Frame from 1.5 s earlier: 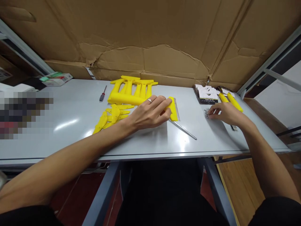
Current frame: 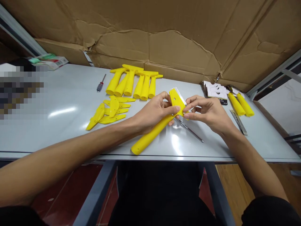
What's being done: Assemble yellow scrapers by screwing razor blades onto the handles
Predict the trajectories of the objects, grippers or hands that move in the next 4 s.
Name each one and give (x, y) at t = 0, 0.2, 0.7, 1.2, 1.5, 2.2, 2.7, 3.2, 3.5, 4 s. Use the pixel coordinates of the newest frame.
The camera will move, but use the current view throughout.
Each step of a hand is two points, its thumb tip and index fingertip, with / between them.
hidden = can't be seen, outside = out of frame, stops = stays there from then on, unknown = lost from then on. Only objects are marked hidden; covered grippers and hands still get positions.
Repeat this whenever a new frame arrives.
yellow scraper with razor blade: (170, 113) (170, 113) (174, 108) (174, 108) (174, 107) (175, 107) (175, 106) (176, 106) (175, 106) (169, 96)
left hand: (186, 109)/(175, 104) (185, 107)/(173, 104) (193, 110)/(178, 100) (191, 111)/(178, 101) (192, 110)/(178, 102) (193, 106)/(178, 101) (193, 106)/(179, 101) (195, 107)/(179, 100) (194, 119)/(179, 100) (188, 105)/(177, 90)
right hand: (184, 118)/(183, 111) (183, 119)/(184, 111) (185, 119)/(186, 113) (186, 117)/(186, 114) (185, 116)/(185, 114) (185, 118)/(188, 110) (185, 117)/(188, 113) (184, 118)/(189, 110) (185, 117)/(190, 112) (180, 100)/(184, 102)

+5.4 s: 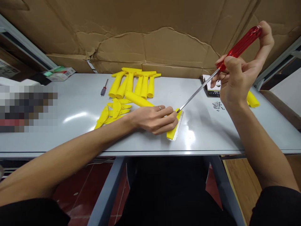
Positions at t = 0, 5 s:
yellow scraper with razor blade: (170, 123) (175, 112)
left hand: (173, 123)/(171, 127) (173, 110)/(178, 110)

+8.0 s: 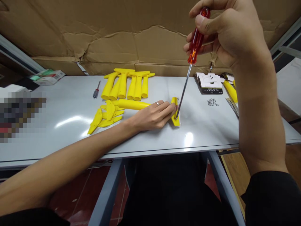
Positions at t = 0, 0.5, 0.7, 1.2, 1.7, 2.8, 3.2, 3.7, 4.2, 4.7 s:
long red-handled screwdriver: (191, 65) (189, 65) (189, 64) (190, 63) (189, 63) (194, 58) stops
right hand: (196, 26)/(191, 16) (192, 24)/(194, 15) (194, 24)/(197, 11) (198, 21)/(196, 6) (197, 17)/(195, 3) (208, 3)/outside (202, 5)/outside (203, 3)/outside (205, 2)/outside outside

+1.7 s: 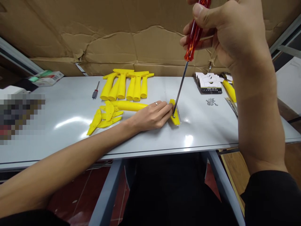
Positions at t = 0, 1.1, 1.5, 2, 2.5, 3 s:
long red-handled screwdriver: (187, 63) (193, 58) stops
right hand: (195, 17)/(193, 3) (205, 3)/outside (199, 5)/outside (200, 3)/outside (203, 2)/outside outside

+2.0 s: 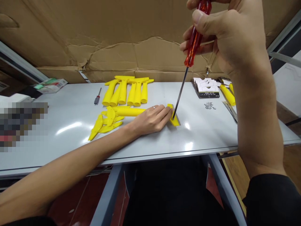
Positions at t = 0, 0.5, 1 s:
right hand: (193, 22)/(193, 7) (195, 21)/(196, 6) (197, 17)/(197, 0)

